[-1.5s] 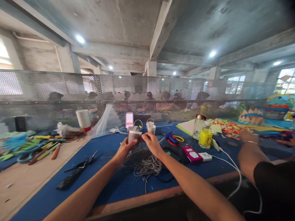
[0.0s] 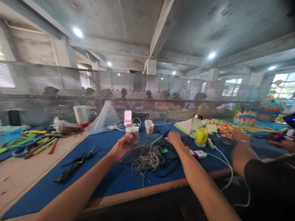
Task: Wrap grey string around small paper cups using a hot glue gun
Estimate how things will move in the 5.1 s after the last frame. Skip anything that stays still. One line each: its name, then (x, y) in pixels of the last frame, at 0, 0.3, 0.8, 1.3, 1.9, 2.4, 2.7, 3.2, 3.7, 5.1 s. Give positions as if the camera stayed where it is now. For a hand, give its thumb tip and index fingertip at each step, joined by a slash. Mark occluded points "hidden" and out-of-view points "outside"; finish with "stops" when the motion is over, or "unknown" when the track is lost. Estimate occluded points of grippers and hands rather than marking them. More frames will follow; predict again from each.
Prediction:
blue hot glue gun: (167, 134) (167, 134) (167, 122) (162, 119) (147, 131) (145, 133) stops
right hand: (167, 137)/(170, 133) (167, 137)/(170, 134) (167, 126)/(169, 124) (158, 123)/(157, 123) (144, 137)/(145, 139) (142, 140)/(144, 141) (143, 139)/(144, 140) (143, 140)/(148, 142) stops

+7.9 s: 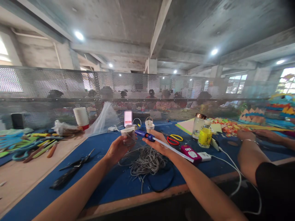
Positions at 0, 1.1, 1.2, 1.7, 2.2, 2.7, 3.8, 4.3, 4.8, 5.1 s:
blue hot glue gun: (146, 135) (145, 135) (151, 128) (168, 126) (170, 133) stops
left hand: (127, 137)/(133, 133) (127, 137)/(131, 135) (127, 136)/(132, 132) (127, 137)/(131, 132) (130, 137)/(133, 134) (134, 138)/(134, 135) (136, 139)/(136, 137) (135, 139)/(137, 136) (137, 140)/(139, 138) (138, 140)/(139, 138)
right hand: (144, 140)/(148, 141) (143, 140)/(145, 141) (147, 133)/(149, 134) (167, 130)/(170, 127) (171, 137)/(174, 133) (163, 130)/(162, 129) (139, 139)/(140, 139) (140, 139)/(142, 139) (139, 137)/(141, 138) (140, 135)/(141, 137)

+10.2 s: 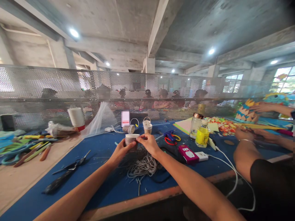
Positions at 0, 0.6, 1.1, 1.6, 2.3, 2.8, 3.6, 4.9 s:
small paper cup wrapped with grey string: (131, 142) (130, 140) (128, 140) stops
blue hot glue gun: (169, 134) (169, 134) (169, 134) (169, 134) (168, 134) (167, 134) (165, 122) (141, 140)
right hand: (136, 138)/(138, 139) (136, 139)/(137, 139) (135, 142)/(136, 142) (130, 147)/(131, 146) (157, 131)/(158, 129) (167, 137)/(171, 134) (162, 125)/(163, 127) (139, 146)/(144, 145)

